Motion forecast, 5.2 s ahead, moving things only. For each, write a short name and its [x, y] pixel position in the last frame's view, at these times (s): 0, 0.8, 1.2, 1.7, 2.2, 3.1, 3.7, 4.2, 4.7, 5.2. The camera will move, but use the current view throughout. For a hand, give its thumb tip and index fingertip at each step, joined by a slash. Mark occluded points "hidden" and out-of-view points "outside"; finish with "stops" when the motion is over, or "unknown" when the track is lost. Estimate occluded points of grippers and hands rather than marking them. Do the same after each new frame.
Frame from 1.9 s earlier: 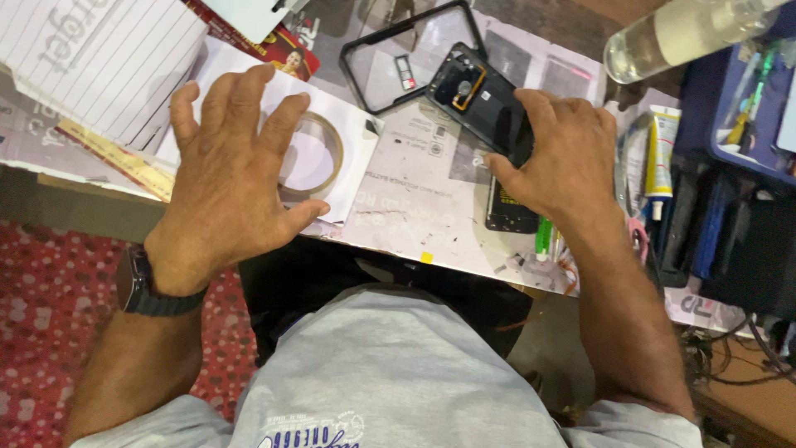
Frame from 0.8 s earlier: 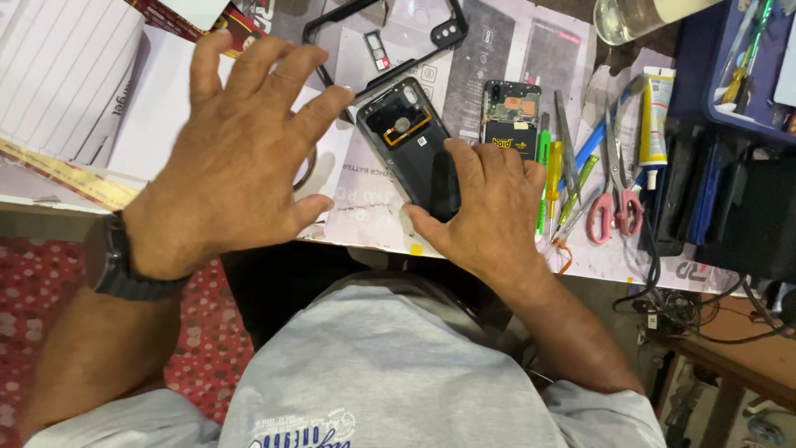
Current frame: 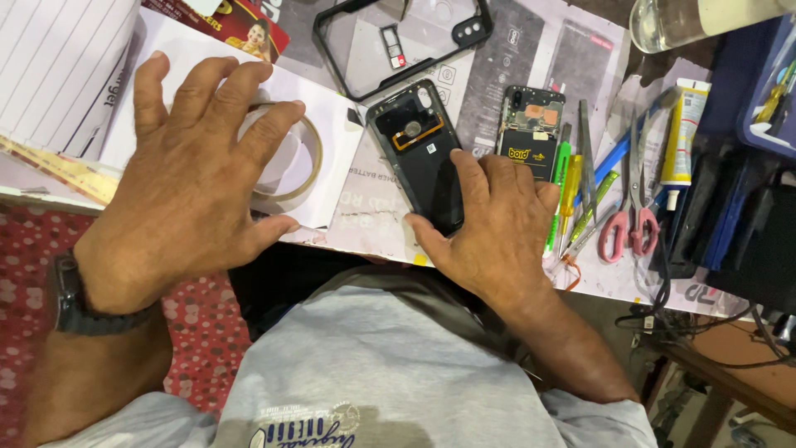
black phone back cover: [425, 157] [482, 152] [529, 143] [521, 147] [518, 147] [488, 136] [484, 117] stops
roll of clear tape: [272, 152] [272, 152] [272, 152] [272, 152] [272, 152] [272, 152] [459, 172] [470, 227] [464, 239] [472, 239]
left hand: [287, 227]/[294, 111] [348, 195]/[368, 132] [455, 151]/[491, 94] [470, 168]/[495, 125] [456, 161]/[500, 83] [281, 200]/[264, 203] [400, 225]/[398, 120] [411, 220]/[432, 158] [426, 253]/[424, 212] [435, 257]/[424, 229]
right hand: [415, 223]/[457, 155] [479, 221]/[532, 150] [526, 218]/[588, 141] [523, 219]/[574, 147] [517, 216]/[567, 148] [467, 205]/[519, 150] [474, 176]/[474, 144] [490, 215]/[511, 186] [458, 246]/[491, 218] [447, 249]/[479, 236]

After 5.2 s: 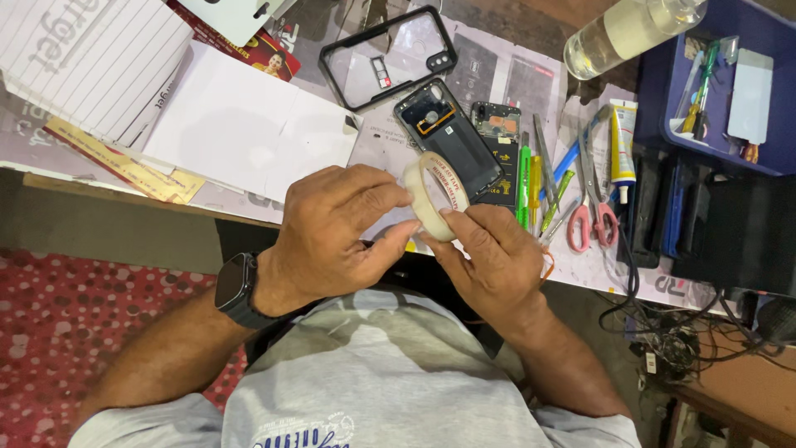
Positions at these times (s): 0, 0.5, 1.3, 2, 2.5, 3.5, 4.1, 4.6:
roll of clear tape: [437, 195] [420, 216] [418, 242] [420, 202] [423, 168] [415, 162] [417, 139] [413, 131]
pink-handled scissors: [590, 193] [590, 193] [590, 193] [603, 179] [596, 179] [578, 174] [420, 270] [399, 236]
left hand: [415, 227]/[404, 200] [399, 220]/[389, 220] [395, 217]/[389, 214] [372, 194]/[380, 199] [379, 166]/[388, 168] [365, 161]/[368, 169] [358, 140]/[366, 149] [365, 159]/[367, 165]
right hand: [427, 234]/[448, 211] [423, 247]/[438, 214] [436, 254]/[436, 222] [577, 214]/[584, 207] [581, 207]/[587, 218] [585, 208]/[601, 195] [456, 313]/[400, 279] [422, 276]/[386, 245]

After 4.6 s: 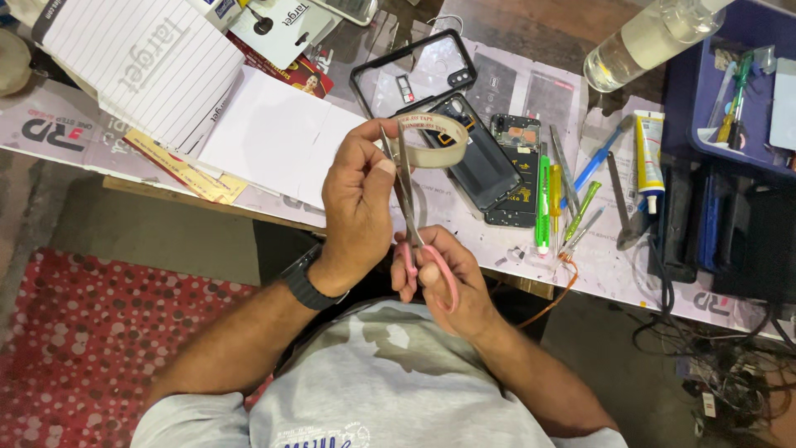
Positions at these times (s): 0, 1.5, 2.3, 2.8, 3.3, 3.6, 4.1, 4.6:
black phone back cover: [474, 153] [474, 153] [474, 153] [474, 153] [465, 153] [469, 151] [474, 151] [486, 176]
roll of clear tape: [428, 139] [318, 110] stops
pink-handled scissors: [413, 234] [614, 204] [584, 188] stops
small piece of clear tape: hidden hidden [461, 198] [460, 193] [379, 158] [384, 168] [405, 173] hidden
left hand: [384, 164]/[386, 169] [300, 111]/[299, 113] [444, 193]/[454, 184] [447, 189]/[455, 181] [378, 163]/[373, 152] [385, 173]/[378, 165] [412, 181]/[407, 165] [434, 194]/[449, 158]
right hand: [433, 272]/[402, 246] [610, 236]/[620, 229] [458, 207]/[472, 199] [461, 199]/[467, 194] [461, 206]/[490, 149] [464, 196]/[495, 140] [473, 190]/[500, 142] [494, 219]/[520, 166]

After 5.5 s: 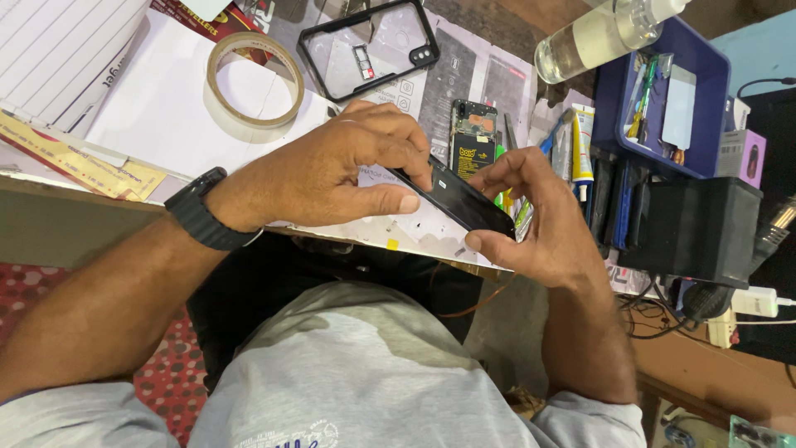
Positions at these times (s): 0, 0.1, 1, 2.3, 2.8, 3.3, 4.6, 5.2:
black phone back cover: [448, 189] [448, 191] [448, 194] [435, 197] [422, 214] [401, 228] [402, 233] [399, 234]
left hand: [412, 215]/[420, 195] [411, 211]/[421, 194] [416, 204]/[422, 199] [415, 206]/[415, 201] [409, 217]/[408, 212] [389, 228]/[385, 223] [385, 233]/[384, 227] [391, 235]/[386, 232]
right hand: [475, 242]/[495, 177] [475, 242]/[497, 177] [478, 244]/[495, 181] [468, 240]/[480, 181] [432, 237]/[474, 184] [410, 244]/[431, 189] [411, 257]/[406, 188] [411, 256]/[402, 186]

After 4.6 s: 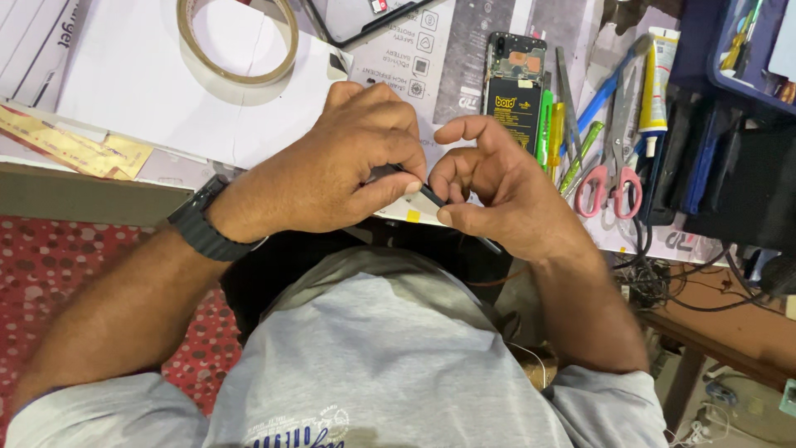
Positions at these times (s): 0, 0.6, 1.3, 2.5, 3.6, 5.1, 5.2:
right hand: [441, 220]/[438, 141] [441, 220]/[433, 139] [447, 220]/[434, 135] [443, 230]/[441, 145] [451, 195]/[447, 198] stops

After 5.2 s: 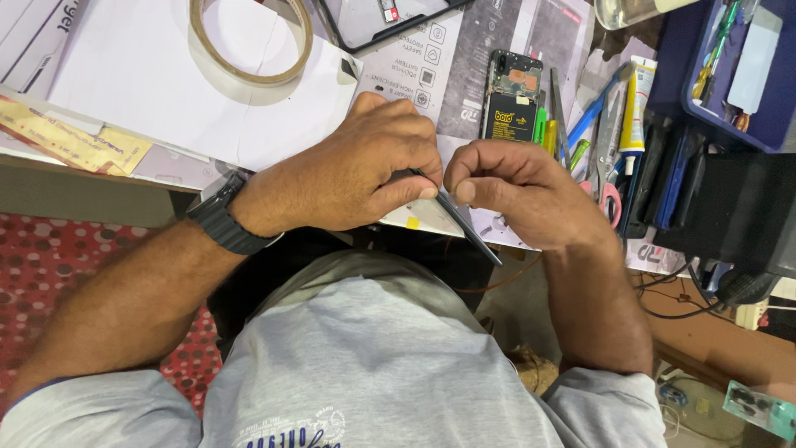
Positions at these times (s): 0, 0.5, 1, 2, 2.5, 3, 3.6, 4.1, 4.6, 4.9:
right hand: [462, 190]/[457, 196] [453, 191]/[450, 197] [450, 194]/[447, 194] [442, 201]/[450, 180] [441, 202]/[452, 182] [447, 210]/[455, 197] [445, 205]/[448, 190] [446, 193]/[443, 196] stops

